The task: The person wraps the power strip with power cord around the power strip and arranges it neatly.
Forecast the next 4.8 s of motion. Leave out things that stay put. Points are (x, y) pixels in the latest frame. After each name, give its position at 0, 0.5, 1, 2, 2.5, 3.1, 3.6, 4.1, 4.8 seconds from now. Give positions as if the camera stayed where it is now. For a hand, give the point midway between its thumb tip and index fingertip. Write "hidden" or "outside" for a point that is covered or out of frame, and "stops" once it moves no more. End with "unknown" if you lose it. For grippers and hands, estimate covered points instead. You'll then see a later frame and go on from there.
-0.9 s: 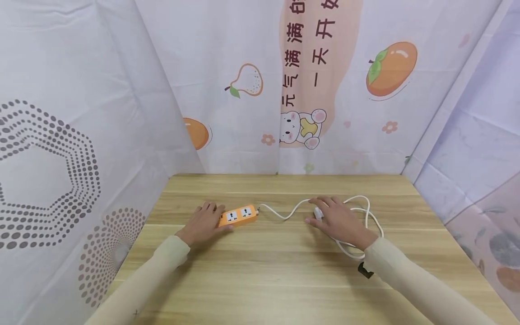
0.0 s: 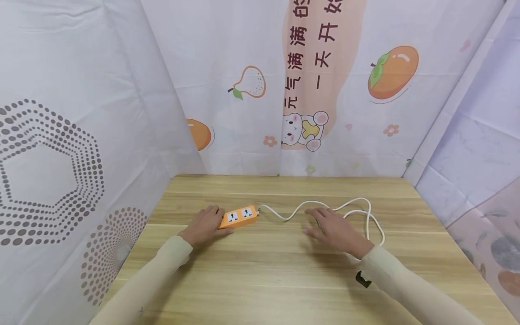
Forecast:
orange power strip with white cord: (236, 217) (237, 216) (238, 216) (233, 218) (235, 220) (240, 222) (246, 228) (249, 228) (251, 229)
left hand: (225, 227) (228, 226) (227, 226) (221, 228) (223, 231) (228, 235) (231, 240) (238, 240) (241, 239)
right hand: (304, 223) (304, 226) (305, 227) (307, 227) (309, 228) (307, 229) (303, 231) (298, 232) (290, 238)

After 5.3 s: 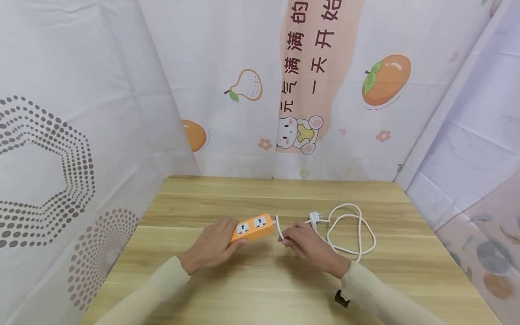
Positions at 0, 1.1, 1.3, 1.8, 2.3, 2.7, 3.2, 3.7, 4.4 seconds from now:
orange power strip with white cord: (250, 228) (259, 242) (261, 246) (264, 252) (265, 249) (265, 248) (262, 241) (254, 229) (253, 228)
left hand: (240, 237) (253, 251) (256, 254) (255, 258) (258, 255) (257, 254) (252, 248) (247, 238) (247, 236)

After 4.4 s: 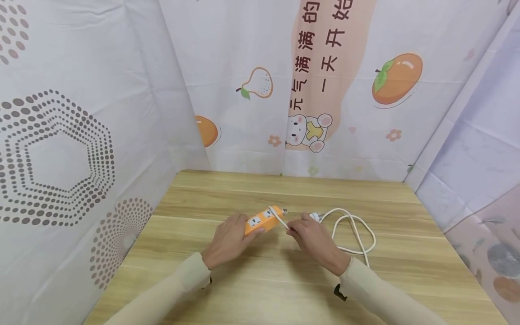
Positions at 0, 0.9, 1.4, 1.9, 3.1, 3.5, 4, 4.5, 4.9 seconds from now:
orange power strip with white cord: (261, 221) (264, 226) (267, 230) (269, 237) (273, 250) (276, 254) (277, 254) (279, 251) (277, 249)
left hand: (254, 228) (257, 234) (260, 238) (263, 243) (267, 258) stops
right hand: (286, 234) (289, 241) (291, 240) (296, 239) (291, 241) (287, 241) (286, 239) stops

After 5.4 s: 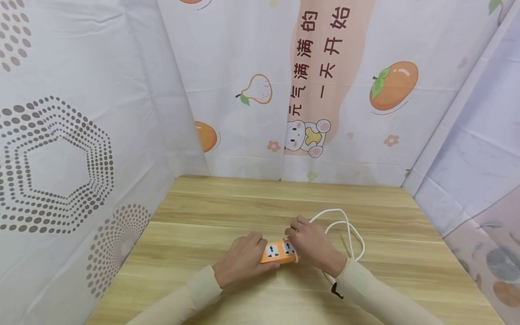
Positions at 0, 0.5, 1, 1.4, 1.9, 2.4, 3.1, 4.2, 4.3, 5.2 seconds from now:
orange power strip with white cord: (277, 252) (275, 250) (275, 249) (268, 242) (268, 242) (267, 240) (266, 236) (265, 233) (265, 233) (269, 238)
left hand: (269, 261) (266, 259) (266, 258) (260, 252) (260, 252) (261, 251) (261, 246) (261, 243) (261, 242) (265, 247)
right hand: (288, 239) (285, 240) (287, 241) (284, 243) (284, 243) (286, 244) (287, 245) (290, 248) stops

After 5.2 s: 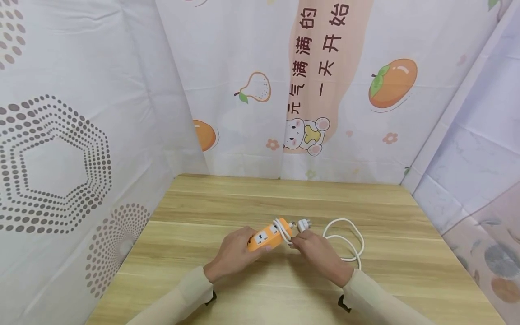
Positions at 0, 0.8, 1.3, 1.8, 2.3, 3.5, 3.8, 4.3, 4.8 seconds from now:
orange power strip with white cord: (268, 237) (271, 242) (271, 243) (272, 246) (272, 250) (278, 266) (277, 265) (276, 261) (273, 256)
left hand: (264, 246) (266, 252) (267, 254) (268, 257) (268, 259) (272, 275) (270, 275) (268, 271) (266, 266)
right hand: (289, 249) (290, 253) (291, 254) (294, 251) (297, 249) (291, 251) (288, 248) (282, 249) (280, 245)

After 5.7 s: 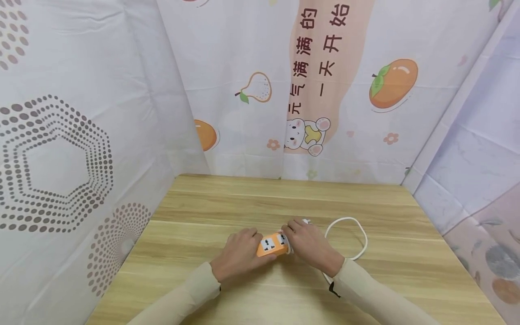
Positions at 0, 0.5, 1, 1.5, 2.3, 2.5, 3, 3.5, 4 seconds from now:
orange power strip with white cord: (272, 245) (265, 238) (264, 235) (259, 226) (259, 223) (260, 224) (263, 227) (269, 233) (271, 238)
left hand: (265, 255) (259, 248) (258, 245) (253, 237) (255, 233) (256, 234) (260, 237) (264, 244) (267, 249)
right hand: (287, 236) (285, 238) (285, 240) (285, 243) (292, 248) stops

